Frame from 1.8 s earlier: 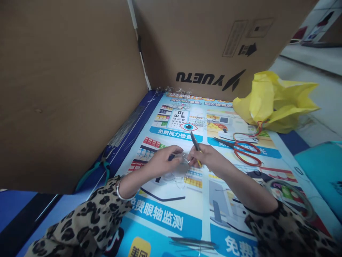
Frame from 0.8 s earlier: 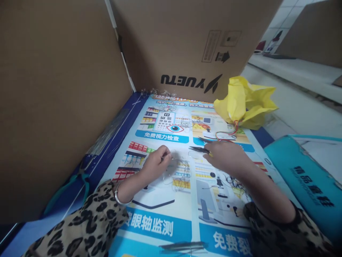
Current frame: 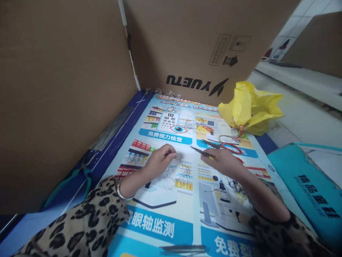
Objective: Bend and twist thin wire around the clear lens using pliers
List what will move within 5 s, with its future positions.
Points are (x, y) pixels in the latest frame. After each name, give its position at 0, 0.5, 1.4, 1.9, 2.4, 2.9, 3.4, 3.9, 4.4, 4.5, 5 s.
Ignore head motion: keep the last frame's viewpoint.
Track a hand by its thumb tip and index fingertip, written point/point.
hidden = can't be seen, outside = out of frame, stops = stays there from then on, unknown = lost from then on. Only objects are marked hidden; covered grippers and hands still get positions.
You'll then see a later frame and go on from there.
yellow-handled needle-nose pliers: (205, 154) (195, 165) (202, 154) (195, 159) (194, 158) (190, 160) (193, 158) (194, 159) stops
thin looped wire piece with clear lens: (175, 164) (178, 169) (177, 164) (176, 162) (176, 161) (177, 162) (181, 161) (181, 161) (182, 161) (182, 161) (183, 164)
left hand: (175, 154)/(174, 156) (179, 160)/(179, 162) (173, 153)/(175, 154) (171, 150)/(170, 153) (171, 150)/(169, 152) (172, 149)/(169, 152) (178, 161)/(177, 155) (176, 162)/(177, 161) (180, 162)/(178, 161) (180, 162)/(178, 161) (180, 163)/(177, 164)
right hand: (203, 157)/(203, 159) (194, 171)/(195, 176) (197, 156)/(198, 158) (192, 161)/(192, 159) (188, 159)/(189, 163) (184, 163)/(187, 168) (187, 160)/(189, 166) stops

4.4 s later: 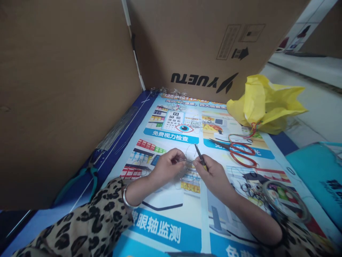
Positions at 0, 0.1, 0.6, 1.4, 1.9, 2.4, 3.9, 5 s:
left hand: (186, 162)/(184, 162) (186, 162)/(184, 162) (186, 163)/(183, 165) (185, 163)/(185, 164) (183, 158)/(183, 159) (180, 156)/(180, 156) (183, 162)/(185, 161) (182, 161)/(185, 164)
right hand: (195, 161)/(197, 167) (195, 161)/(196, 167) (197, 161)/(198, 166) (197, 160)/(197, 165) (196, 158)/(197, 162) (199, 159)/(201, 160) (201, 161)/(200, 160) (197, 161)/(197, 161)

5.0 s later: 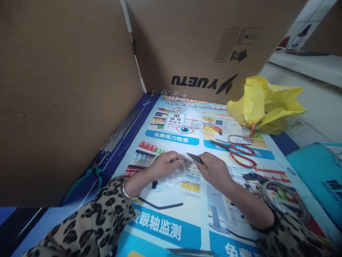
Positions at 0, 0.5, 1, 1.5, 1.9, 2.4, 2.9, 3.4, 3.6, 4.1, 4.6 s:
thin looped wire piece with clear lens: (184, 165) (184, 163) (181, 164) (180, 165) (181, 165) (181, 167) (181, 168) stops
left hand: (183, 162)/(185, 164) (182, 161)/(182, 164) (179, 159)/(179, 162) (178, 159)/(180, 162) (177, 159)/(178, 163) (179, 161)/(180, 166) (182, 162)/(179, 168) stops
right hand: (196, 162)/(197, 162) (197, 161)/(199, 162) (198, 162)/(199, 162) (200, 163)/(200, 161) (202, 162)/(200, 160) stops

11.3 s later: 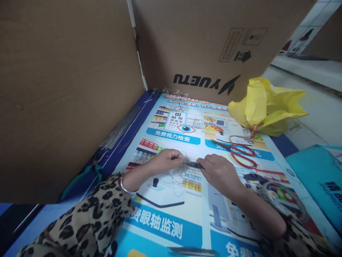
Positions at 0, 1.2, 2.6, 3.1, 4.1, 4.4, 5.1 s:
yellow-handled needle-nose pliers: (198, 166) (198, 168) (198, 166) (199, 164) (204, 160) stops
thin looped wire piece with clear lens: (182, 166) (180, 175) (183, 169) (185, 166) (185, 162) stops
left hand: (182, 162)/(181, 166) (184, 168)/(182, 171) (183, 164)/(182, 167) (184, 162)/(182, 164) (182, 156)/(181, 158) (180, 156)/(181, 157) (178, 156)/(181, 158)

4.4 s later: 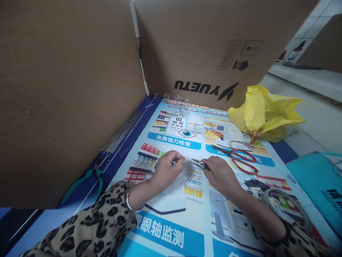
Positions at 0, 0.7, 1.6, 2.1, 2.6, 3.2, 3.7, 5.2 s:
left hand: (181, 161)/(182, 163) (179, 162)/(182, 163) (179, 159)/(181, 161) (178, 159)/(180, 160) (181, 163)/(182, 162) (189, 166)/(190, 156) (188, 166)/(190, 160) (186, 163)/(187, 160)
right hand: (204, 168)/(201, 163) (205, 168)/(201, 163) (209, 168)/(206, 166) (207, 168)/(205, 167) (207, 168)/(205, 169) (207, 167)/(205, 168) (207, 167)/(207, 170) (205, 170)/(203, 171)

